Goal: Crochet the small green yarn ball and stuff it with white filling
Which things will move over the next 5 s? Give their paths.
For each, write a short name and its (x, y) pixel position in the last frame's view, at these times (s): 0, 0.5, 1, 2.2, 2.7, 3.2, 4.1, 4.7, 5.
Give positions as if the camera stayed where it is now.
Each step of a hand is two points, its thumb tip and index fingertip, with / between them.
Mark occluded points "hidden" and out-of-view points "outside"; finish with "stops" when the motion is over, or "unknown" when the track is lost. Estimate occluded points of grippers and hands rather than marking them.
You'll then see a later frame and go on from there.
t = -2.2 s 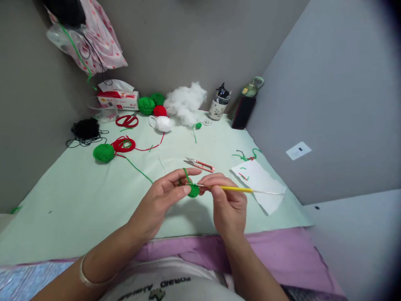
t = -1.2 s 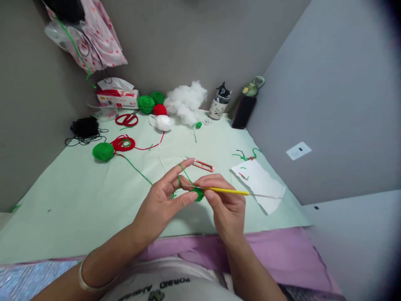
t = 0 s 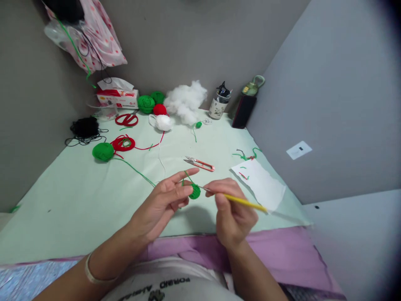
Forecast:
yellow-handled crochet hook: (242, 201) (214, 220) (232, 180) (237, 179) (236, 199) (207, 230) (235, 176) (234, 191) (234, 187)
left hand: (198, 186)/(200, 170) (197, 184)/(199, 170) (200, 192)/(201, 172) (196, 191)/(198, 172) (191, 191)/(199, 175) (196, 187)/(196, 167) (191, 188)/(202, 172) (201, 193)/(200, 162) (198, 189)/(198, 164)
right hand: (216, 194)/(206, 189) (199, 195)/(190, 190) (212, 179)/(205, 180) (219, 180)/(209, 184) (207, 195)/(198, 195) (195, 198)/(183, 197) (225, 174)/(217, 182) (211, 187)/(205, 185) (212, 184)/(205, 183)

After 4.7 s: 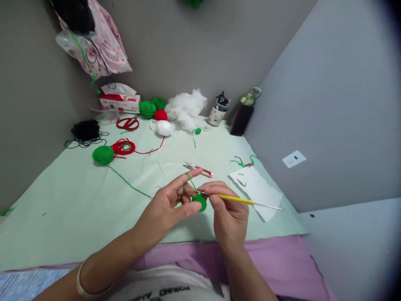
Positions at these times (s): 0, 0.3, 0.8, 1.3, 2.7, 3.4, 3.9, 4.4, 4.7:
yellow-handled crochet hook: (234, 199) (234, 195) (236, 185) (208, 235) (232, 184) (233, 186) (229, 214) (209, 235) (228, 219)
small green crochet piece: (199, 202) (200, 200) (196, 199) (198, 195) (191, 199) (193, 198) (189, 199) (191, 192) (190, 196)
left hand: (202, 200)/(200, 168) (199, 196)/(198, 171) (195, 196)/(198, 168) (197, 193)/(194, 169) (194, 191)/(201, 178) (199, 201)/(200, 180) (193, 200)/(203, 189) (192, 190)/(193, 171) (193, 189)/(197, 175)
right hand: (211, 194)/(205, 192) (212, 191)/(205, 190) (219, 184)/(212, 190) (198, 204)/(189, 201) (220, 184)/(212, 188) (217, 186)/(209, 191) (206, 206)/(197, 205) (195, 205)/(182, 203) (205, 202)/(195, 196)

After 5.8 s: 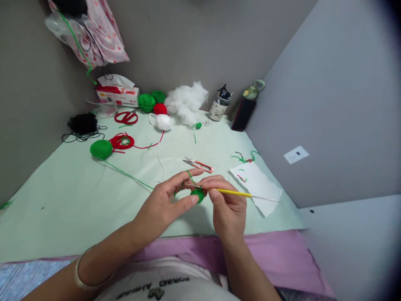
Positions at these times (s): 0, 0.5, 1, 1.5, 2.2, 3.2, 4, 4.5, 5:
yellow-handled crochet hook: (232, 192) (238, 182) (243, 198) (227, 219) (239, 193) (237, 183) (235, 186) (238, 182) (231, 223)
small green crochet piece: (198, 195) (194, 195) (190, 194) (188, 193) (196, 196) (192, 194) (195, 195) (193, 195) (190, 191)
left hand: (202, 195)/(205, 171) (196, 197)/(201, 174) (191, 195)/(201, 187) (189, 192)/(202, 178) (195, 196)/(199, 175) (193, 195)/(194, 165) (197, 195)/(194, 162) (194, 196)/(196, 167) (193, 194)/(193, 164)
right hand: (210, 188)/(203, 187) (221, 182)/(212, 187) (214, 195)/(204, 195) (201, 205)/(191, 203) (216, 187)/(209, 186) (218, 184)/(211, 189) (214, 185)/(207, 186) (219, 183)/(211, 189) (201, 201)/(191, 198)

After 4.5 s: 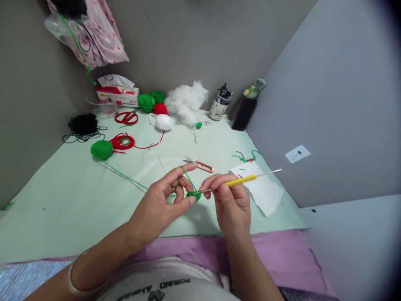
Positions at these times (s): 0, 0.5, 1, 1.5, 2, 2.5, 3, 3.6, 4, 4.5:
yellow-handled crochet hook: (239, 181) (233, 223) (232, 189) (241, 188) (232, 179) (240, 183) (241, 188) (243, 192) (244, 194) (242, 190)
left hand: (196, 196)/(197, 167) (195, 194)/(193, 164) (199, 190)/(201, 169) (198, 186)/(200, 171) (199, 198)/(201, 174) (196, 194)/(201, 174) (190, 191)/(200, 174) (189, 192)/(198, 178) (189, 193)/(197, 179) (187, 195)/(200, 180)
right hand: (221, 183)/(213, 188) (203, 201)/(192, 197) (212, 185)/(204, 186) (220, 186)/(213, 186) (219, 179)/(210, 184) (221, 184)/(210, 187) (218, 188)/(208, 190) (221, 189)/(211, 191) stops

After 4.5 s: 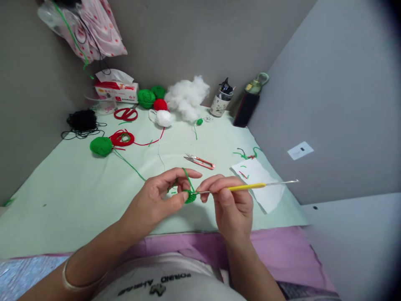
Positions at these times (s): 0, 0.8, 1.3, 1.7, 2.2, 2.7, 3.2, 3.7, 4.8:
yellow-handled crochet hook: (243, 187) (243, 191) (243, 195) (243, 196) (236, 211) (242, 197) (234, 190) (234, 227) (239, 212)
small green crochet piece: (190, 196) (190, 195) (190, 194) (190, 193) (187, 189) (191, 191) (190, 196) (195, 183) (191, 185)
left hand: (187, 193)/(200, 178) (187, 193)/(197, 177) (187, 194)/(197, 178) (185, 193)/(197, 180) (183, 187)/(197, 181) (187, 185)/(193, 173) (191, 195)/(197, 181) (190, 184)/(192, 167) (185, 190)/(193, 170)
right hand: (221, 188)/(211, 192) (219, 190)/(208, 195) (217, 192)/(205, 196) (217, 193)/(206, 196) (207, 200)/(198, 199) (215, 192)/(206, 194) (209, 192)/(202, 198) (205, 204)/(195, 200) (211, 198)/(200, 197)

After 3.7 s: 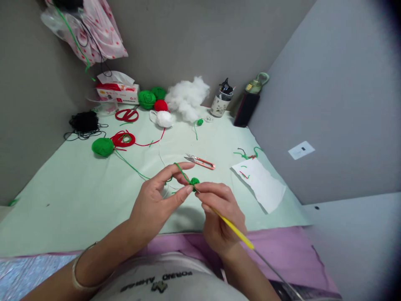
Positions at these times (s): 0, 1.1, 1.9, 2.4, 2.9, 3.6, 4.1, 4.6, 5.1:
yellow-handled crochet hook: (232, 227) (238, 211) (235, 184) (233, 189) (234, 179) (244, 193) (241, 186) (242, 188) (236, 185)
small green crochet piece: (194, 183) (190, 185) (194, 190) (195, 195) (190, 194) stops
left hand: (190, 184)/(192, 167) (185, 190)/(193, 170) (193, 192)/(196, 167) (198, 199)/(185, 154) (192, 194)/(189, 158) (193, 197)/(194, 164) (192, 193)/(195, 167) (190, 190)/(192, 166) (189, 190)/(189, 159)
right hand: (204, 204)/(194, 200) (210, 198)/(200, 197) (217, 180)/(208, 183) (213, 187)/(205, 190) (219, 181)/(211, 189) (221, 189)/(211, 191) (222, 186)/(213, 191) (222, 186)/(211, 191) (217, 183)/(208, 187)

